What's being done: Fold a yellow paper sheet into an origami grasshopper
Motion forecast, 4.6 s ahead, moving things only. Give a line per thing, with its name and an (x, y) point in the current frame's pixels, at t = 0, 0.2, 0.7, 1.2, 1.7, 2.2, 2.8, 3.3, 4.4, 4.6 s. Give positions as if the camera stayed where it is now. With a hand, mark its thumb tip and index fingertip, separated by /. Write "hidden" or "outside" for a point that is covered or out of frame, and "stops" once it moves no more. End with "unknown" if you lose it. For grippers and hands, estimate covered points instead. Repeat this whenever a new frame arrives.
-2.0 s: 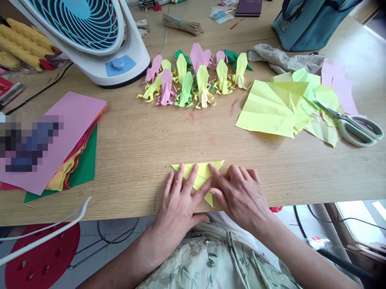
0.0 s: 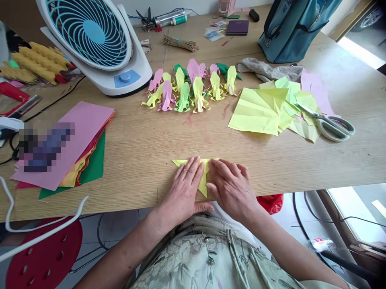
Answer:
folded yellow paper triangle: (203, 172) (202, 170) (200, 170) (198, 172) (190, 173) (194, 174) (188, 171) (195, 170) (195, 164) (195, 164)
left hand: (217, 210)/(205, 164) (222, 202)/(208, 163) (224, 200)/(213, 165) (221, 197)/(211, 163) (190, 187)/(189, 163) (188, 183)/(186, 162) (183, 181)/(182, 160) (183, 177)/(181, 157) (187, 167)/(196, 150) (185, 166)/(196, 151)
right hand: (208, 183)/(208, 165) (213, 181)/(215, 164) (217, 177)/(214, 158) (221, 178)/(216, 159) (190, 186)/(188, 164) (203, 185)/(205, 163) (179, 189)/(185, 163) (200, 197)/(206, 166) (198, 221)/(194, 187) (200, 221)/(192, 190)

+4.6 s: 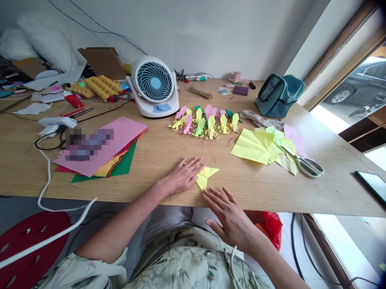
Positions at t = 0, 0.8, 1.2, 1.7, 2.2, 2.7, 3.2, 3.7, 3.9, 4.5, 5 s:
folded yellow paper triangle: (204, 176) (203, 175) (202, 173) (199, 170) stops
left hand: (196, 176)/(206, 165) (196, 177)/(203, 165) (194, 174)/(201, 162) (181, 158)/(185, 157) (179, 162)/(182, 161) (183, 160)/(184, 161) (195, 163)/(191, 165) (198, 165)/(194, 168) (196, 164)/(192, 169) (201, 165)/(200, 170) (194, 162)/(199, 171)
right hand: (206, 220)/(202, 193) (203, 183)/(208, 166) (210, 180)/(219, 163) (208, 178)/(209, 164) (207, 179)/(207, 169) (207, 179)/(207, 170) (208, 178)/(207, 168) (207, 178)/(204, 174) (207, 179)/(204, 175) (212, 177)/(208, 175) (212, 181)/(209, 179)

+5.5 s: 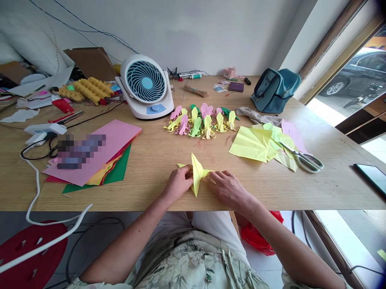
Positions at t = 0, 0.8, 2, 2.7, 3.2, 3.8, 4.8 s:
folded yellow paper triangle: (197, 174) (205, 177) (203, 176) (202, 175) (202, 175) (204, 177) (193, 182)
left hand: (194, 177)/(200, 174) (204, 185)/(206, 175) (210, 197)/(210, 177) (202, 183)/(207, 176) (207, 185)/(207, 169) (211, 191)/(205, 168) (197, 180)/(198, 178)
right hand: (211, 187)/(204, 182) (227, 194)/(217, 190) (209, 178)/(211, 162) (200, 177)/(203, 162) (214, 180)/(218, 164) (214, 170)/(215, 167) (217, 185)/(217, 178)

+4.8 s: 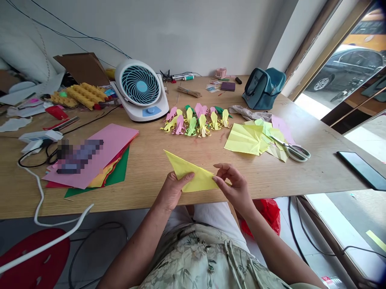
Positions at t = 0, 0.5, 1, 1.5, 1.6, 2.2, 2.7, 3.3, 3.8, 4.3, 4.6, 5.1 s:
folded yellow paper triangle: (192, 176) (192, 177) (193, 179) (194, 175) (194, 174) (209, 189) (206, 180) (205, 183) (211, 186) (214, 199) (215, 204) (212, 203)
white-handled scissors: (291, 149) (291, 149) (291, 149) (291, 149) (291, 149) (291, 149) (291, 149) (291, 149) (294, 149) (246, 202) (243, 214) (236, 210)
left hand: (195, 173)/(196, 172) (199, 178)/(199, 176) (203, 180)/(201, 177) (205, 179)/(202, 177) (205, 184)/(204, 180) (212, 184)/(212, 179) (218, 183)/(213, 180) (214, 180)/(206, 179) (215, 174)/(207, 175) (216, 184)/(211, 184) stops
right hand: (214, 177)/(213, 171) (213, 176)/(212, 176) (209, 183)/(212, 188) (210, 183)/(211, 186) (214, 180)/(211, 181) (219, 170)/(209, 165) (216, 182)/(222, 189) (249, 167)/(245, 164) (294, 152)/(299, 154) (236, 215)/(242, 217) (237, 223)/(244, 231) (232, 222)/(240, 229)

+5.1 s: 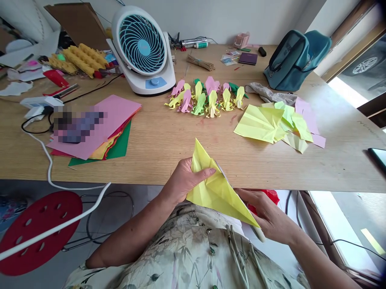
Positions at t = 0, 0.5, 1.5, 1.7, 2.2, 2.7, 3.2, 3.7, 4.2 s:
folded yellow paper triangle: (213, 189) (214, 190) (215, 195) (215, 194) (212, 188) (194, 162) (198, 160) (197, 157) (196, 151)
white-handled scissors: (239, 199) (239, 199) (237, 196) (237, 196) (242, 191) (329, 156) (333, 154) stops
left hand: (219, 170)/(213, 168) (220, 171)/(214, 170) (222, 175)/(218, 172) (222, 175)/(217, 173) (219, 170)/(213, 171) (198, 153)/(193, 152) (204, 149)/(197, 148) (202, 142)/(198, 141) (199, 137)/(194, 137)

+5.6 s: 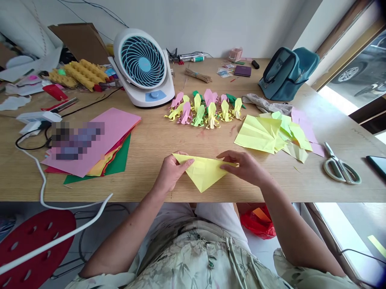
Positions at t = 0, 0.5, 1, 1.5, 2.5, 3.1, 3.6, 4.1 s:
folded yellow paper triangle: (203, 170) (213, 173) (209, 160) (209, 166) (209, 176) (206, 181) stops
left hand: (199, 161)/(191, 161) (199, 167)/(200, 156) (203, 164)/(202, 158) (202, 168)/(198, 159) (202, 169)/(203, 167) (202, 171)/(205, 174) stops
right hand: (220, 165)/(216, 160) (221, 157)/(216, 147) (216, 162)/(218, 144) (220, 170)/(217, 169) (216, 170)/(217, 168) (217, 175)/(213, 175) (220, 176)/(214, 177) (217, 180)/(213, 178)

